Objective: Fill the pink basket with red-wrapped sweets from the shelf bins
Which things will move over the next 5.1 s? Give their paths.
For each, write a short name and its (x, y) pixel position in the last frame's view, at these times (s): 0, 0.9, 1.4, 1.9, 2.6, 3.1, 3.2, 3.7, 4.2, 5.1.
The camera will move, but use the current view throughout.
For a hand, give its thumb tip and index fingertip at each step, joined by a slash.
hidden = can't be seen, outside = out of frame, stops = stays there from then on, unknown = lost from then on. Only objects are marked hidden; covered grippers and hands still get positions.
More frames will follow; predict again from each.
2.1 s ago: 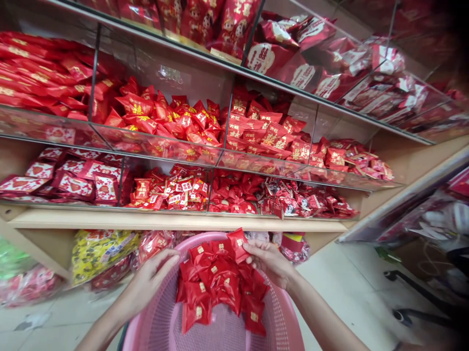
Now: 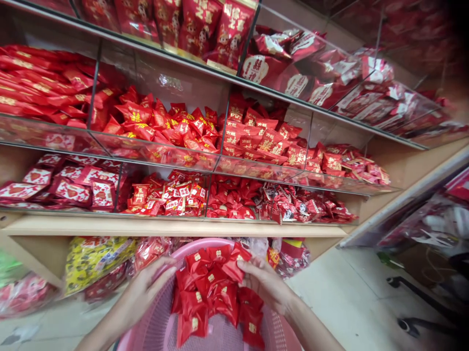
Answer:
red-wrapped sweet with gold emblem: (237, 262) (212, 274) (213, 271) hidden hidden hidden hidden hidden hidden hidden
red-wrapped sweet with gold emblem: hidden hidden hidden hidden (225, 210) (235, 212) (226, 233) (210, 269) (224, 253) (223, 266)
left hand: (174, 270)/(181, 266) (174, 270)/(180, 265) (174, 270)/(179, 264) (173, 270)/(179, 264) (174, 271)/(179, 263) (174, 281)/(183, 267) (177, 280)/(186, 268) (203, 261)/(203, 269) (218, 247)/(214, 257) (219, 254)/(213, 265)
right hand: (239, 264)/(235, 255) (216, 265)/(225, 267) (219, 267)/(220, 259) (230, 210)/(230, 208) (226, 209)/(227, 212) (245, 215)/(243, 223) (243, 234)/(239, 245) (228, 263)/(225, 274) (235, 257)/(233, 274) (240, 259)/(234, 268)

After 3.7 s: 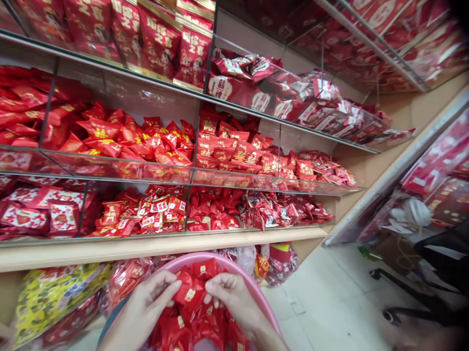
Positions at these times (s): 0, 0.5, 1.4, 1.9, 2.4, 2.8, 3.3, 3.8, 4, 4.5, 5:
red-wrapped sweet with gold emblem: (190, 292) (205, 271) (203, 286) (202, 282) (227, 257) (208, 266) (199, 271) stops
left hand: (182, 283)/(181, 292) (197, 265)/(193, 277) (198, 273)/(192, 287) (196, 273)/(193, 284) (159, 263)/(160, 256) (162, 269)/(163, 261) (162, 269)/(163, 261) (163, 269)/(164, 262) (163, 268)/(164, 261) (163, 268)/(165, 262) (166, 267)/(169, 262)
right hand: (208, 282)/(206, 294) (215, 275)/(215, 293) (221, 276)/(216, 287) (210, 286)/(218, 256) (226, 265)/(225, 248) (206, 277)/(204, 258) (197, 279)/(200, 259) (218, 222)/(210, 218) (216, 227)/(205, 222) (220, 222)/(215, 225) (228, 216)/(229, 218)

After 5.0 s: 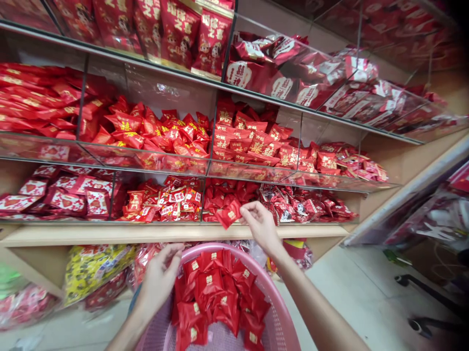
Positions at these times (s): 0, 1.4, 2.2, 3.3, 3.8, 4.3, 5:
red-wrapped sweet with gold emblem: (229, 214) (212, 260) (218, 252) (269, 293) (264, 302) hidden hidden
left hand: (183, 252)/(186, 248) (201, 254)/(200, 259) (208, 259)/(211, 267) (188, 244)/(189, 246) (188, 245)/(189, 248) (189, 250)/(190, 250) (186, 250)/(189, 251)
right hand: (242, 208)/(242, 210) (225, 248)/(221, 256) (228, 269)/(232, 238) (271, 303)/(269, 279) (271, 314)/(266, 304) (231, 334)/(226, 302) (237, 288)/(233, 267)

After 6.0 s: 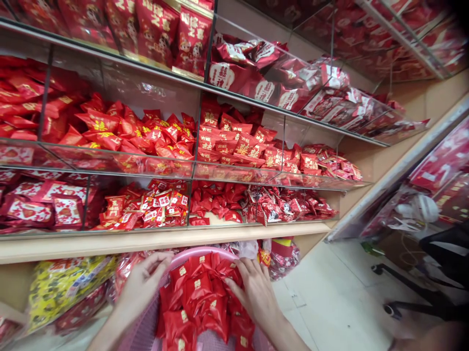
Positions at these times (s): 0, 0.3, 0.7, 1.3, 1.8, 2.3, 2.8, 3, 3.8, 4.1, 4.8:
red-wrapped sweet with gold emblem: hidden hidden hidden hidden (222, 209) (194, 254) (194, 257) (195, 258) (200, 253) (190, 255) (198, 265)
left hand: (173, 259)/(175, 258) (173, 259)/(176, 259) (172, 260)/(175, 260) (172, 261)/(176, 264) (172, 260)/(177, 262) (180, 261)/(187, 263) (179, 263)/(181, 273) (180, 262)/(179, 275) (182, 258)/(187, 246) (183, 264)/(190, 248) (182, 257)/(191, 262)
right hand: (230, 277)/(234, 264) (229, 280)/(233, 265) (222, 236)/(219, 226) (204, 216)/(208, 221) (222, 207)/(226, 212) (208, 253)/(212, 262) (202, 267)/(207, 279) (204, 267)/(208, 280) (209, 271)/(205, 277) (193, 281)/(189, 282) (207, 277)/(203, 253)

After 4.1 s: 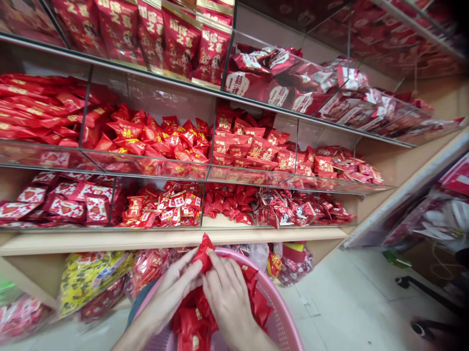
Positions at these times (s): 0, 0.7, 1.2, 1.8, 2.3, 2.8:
red-wrapped sweet with gold emblem: (204, 253) (212, 264) (257, 310) (247, 318) (243, 310) hidden
left hand: (199, 262)/(204, 246) (197, 255)/(206, 260) (191, 259)/(190, 251) stops
right hand: (208, 278)/(204, 279) (222, 275)/(217, 252) (262, 324)/(258, 298) (251, 326)/(250, 321) (245, 316)/(245, 312) (245, 311)/(245, 305)

